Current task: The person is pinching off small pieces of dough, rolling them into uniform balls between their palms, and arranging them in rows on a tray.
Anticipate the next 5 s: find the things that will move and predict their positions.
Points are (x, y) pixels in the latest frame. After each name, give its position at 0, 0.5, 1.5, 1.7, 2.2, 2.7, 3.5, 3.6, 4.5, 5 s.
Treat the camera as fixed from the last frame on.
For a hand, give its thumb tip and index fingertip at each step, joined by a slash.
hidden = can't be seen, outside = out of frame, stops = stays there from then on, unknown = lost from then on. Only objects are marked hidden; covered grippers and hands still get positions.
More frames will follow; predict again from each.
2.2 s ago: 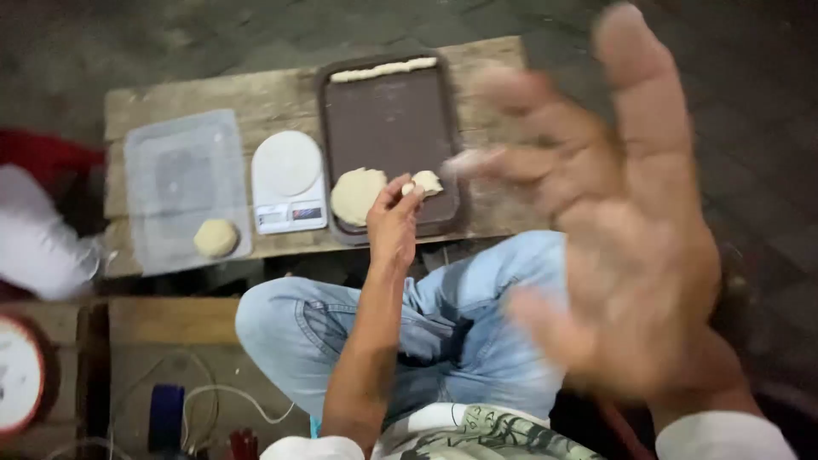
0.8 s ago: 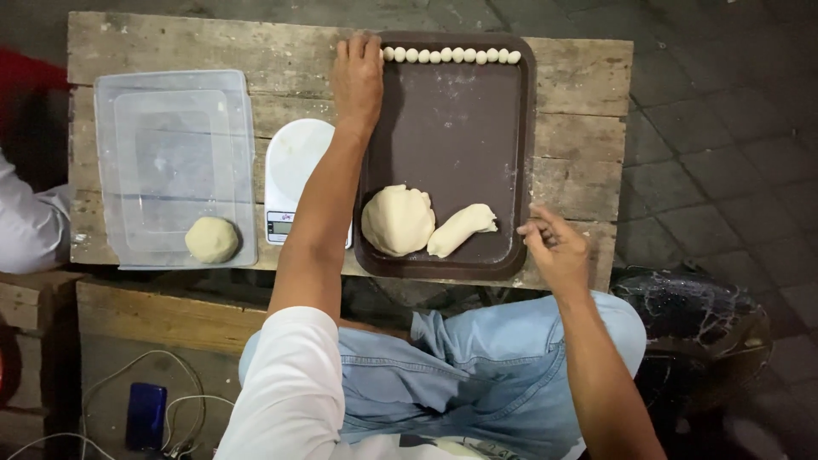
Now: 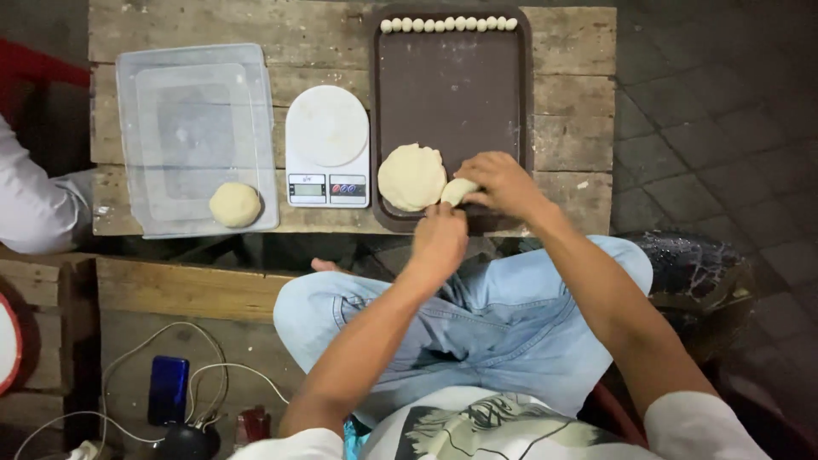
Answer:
elongated dough log: (463, 189) (463, 187) (457, 102) (455, 97) (467, 119) hidden hidden hidden (455, 114) (472, 148)
left hand: (459, 233)/(453, 219) (470, 228)/(469, 221) (474, 221)/(469, 211) (473, 224)/(469, 212) (471, 220)/(465, 210) (469, 221)/(465, 209) (469, 217)/(466, 210) stops
right hand: (460, 198)/(459, 172) (467, 204)/(462, 173) (439, 88)/(455, 75) (438, 85)/(445, 62) (441, 132)/(454, 97) unknown

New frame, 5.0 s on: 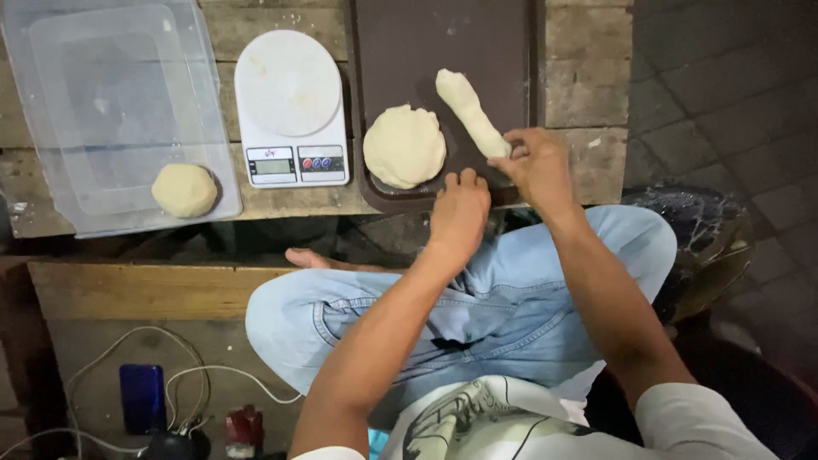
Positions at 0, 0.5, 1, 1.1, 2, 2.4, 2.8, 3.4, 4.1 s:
small dough ball: hidden (500, 156) (520, 128) (518, 125) (366, 86) (297, 69) (369, 77) (465, 88) (471, 89)
left hand: (472, 199)/(472, 189) (490, 156)/(500, 135) (480, 159)/(494, 122) (489, 163)/(491, 111) (312, 74)/(312, 61) (293, 79)/(285, 62) (327, 74)/(327, 67) (471, 102)/(464, 78) (467, 83)/(458, 84)
right hand: (489, 166)/(505, 139) (495, 159)/(501, 148) (522, 131)/(528, 118) (522, 128)/(525, 117) (506, 62)/(502, 57) (492, 67)/(489, 62) (470, 88)/(468, 70) (472, 92)/(471, 78) (475, 97)/(477, 78)

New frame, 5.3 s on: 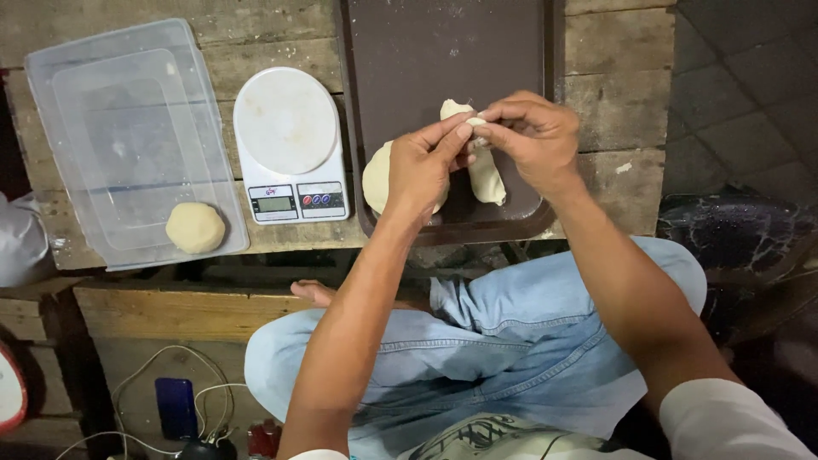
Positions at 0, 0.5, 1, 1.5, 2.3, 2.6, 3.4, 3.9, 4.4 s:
left hand: (467, 129)/(467, 118) (472, 127)/(466, 112) (466, 126)/(467, 132) (467, 127)/(459, 111) (469, 128)/(459, 116) (467, 125)/(469, 130) (486, 151)/(515, 152) (458, 174)/(515, 187) (423, 215)/(495, 166)
right hand: (479, 129)/(485, 115) (477, 131)/(485, 104) (479, 141)/(486, 120) (481, 134)/(485, 119) (477, 134)/(483, 115) (476, 137)/(484, 106) (473, 230)/(461, 135) (472, 232)/(495, 129) (386, 363)/(408, 255)

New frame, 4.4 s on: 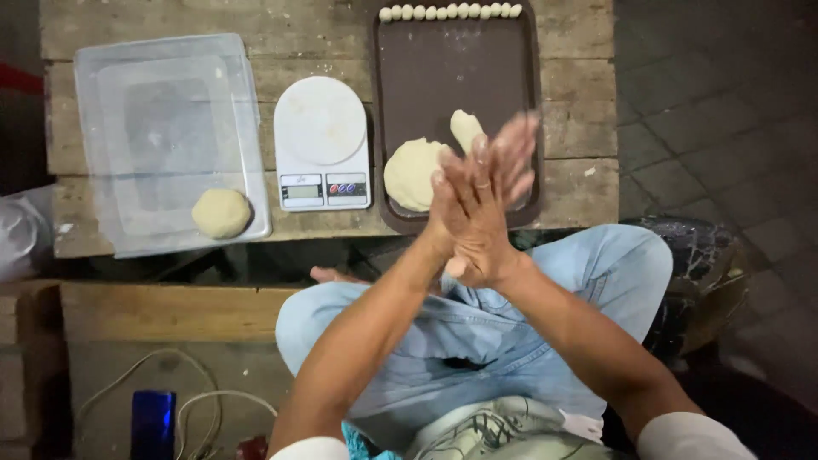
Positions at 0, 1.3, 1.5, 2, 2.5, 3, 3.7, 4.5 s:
elongated dough log: (469, 133) (469, 133) (469, 133) (469, 133) (469, 133) (469, 133) (492, 139) (496, 143)
small dough ball: hidden (465, 106) (435, 60) hidden hidden hidden hidden (410, 15)
left hand: (479, 144)/(526, 118) (404, 112)/(408, 91) (354, 103)/(354, 82) (341, 95)/(347, 76) (346, 94)/(352, 77) (349, 96)/(349, 80) (504, 181)/(511, 164) (507, 182)/(510, 170)
right hand: (463, 243)/(495, 139) (467, 121)/(471, 97) (436, 72)/(438, 52) (404, 30)/(403, 31) (399, 32)/(396, 21) (429, 32)/(429, 21) (506, 191)/(522, 171) (532, 184)/(541, 175)

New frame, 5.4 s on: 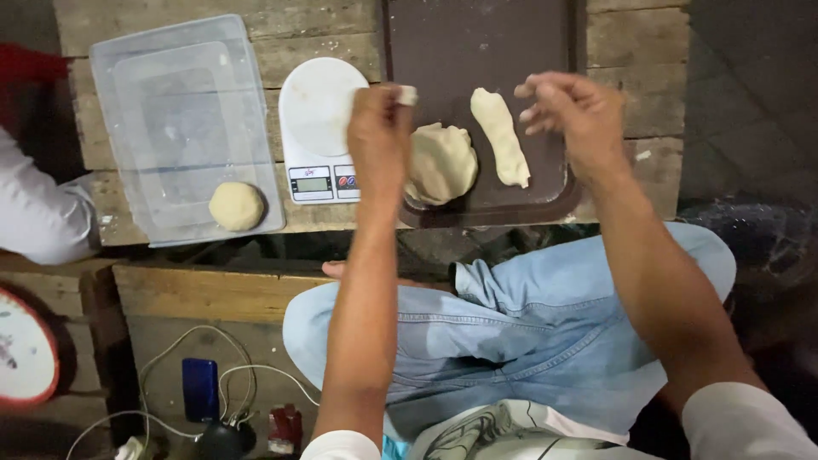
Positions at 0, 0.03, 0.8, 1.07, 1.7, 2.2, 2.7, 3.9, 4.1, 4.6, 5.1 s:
small dough ball: (406, 96) (388, 94) (359, 97) (482, 129) (494, 118) (493, 113) (499, 129) (496, 113) (497, 112) (491, 118) (495, 110)
left hand: (408, 111)/(404, 92) (388, 110)/(386, 90) (369, 106)/(357, 93) (478, 138)/(464, 120) (489, 123)/(477, 102) (488, 119)/(483, 112) (490, 117)/(491, 130) (497, 118)/(489, 111) (497, 116)/(488, 114) (482, 113)/(478, 119) (496, 119)/(494, 94)
right hand: (543, 95)/(536, 82) (545, 88)/(537, 76) (512, 111)/(514, 99) (495, 131)/(495, 117) (504, 114)/(507, 107) (499, 124)/(502, 113) (500, 132)/(506, 119) (502, 112)/(499, 114) (501, 121)/(501, 112) (501, 117)/(497, 114) (521, 97)/(500, 112)

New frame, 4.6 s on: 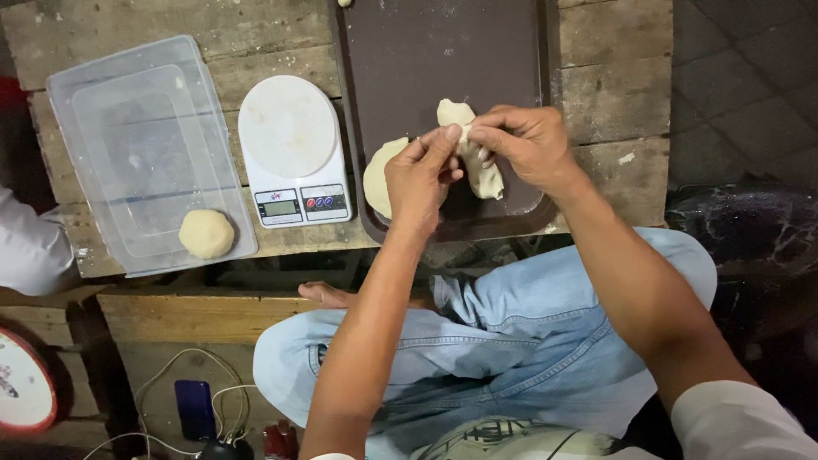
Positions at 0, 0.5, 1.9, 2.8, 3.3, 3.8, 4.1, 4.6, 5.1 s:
small dough ball: (465, 133) (467, 126) hidden hidden (454, 146) (393, 47) outside outside (362, 0)
left hand: (453, 130)/(452, 133) (467, 138)/(463, 112) (480, 182)/(500, 177) (476, 145)/(493, 132) (466, 143)/(468, 121) (359, 27)/(357, 4) (359, 2)/outside (360, 12)/outside (361, 7)/outside
right hand: (476, 132)/(472, 128) (497, 109)/(476, 124) (445, 213)/(445, 130) (451, 215)/(441, 123) outside (525, 149)/(532, 167) (522, 127)/(529, 144) stops

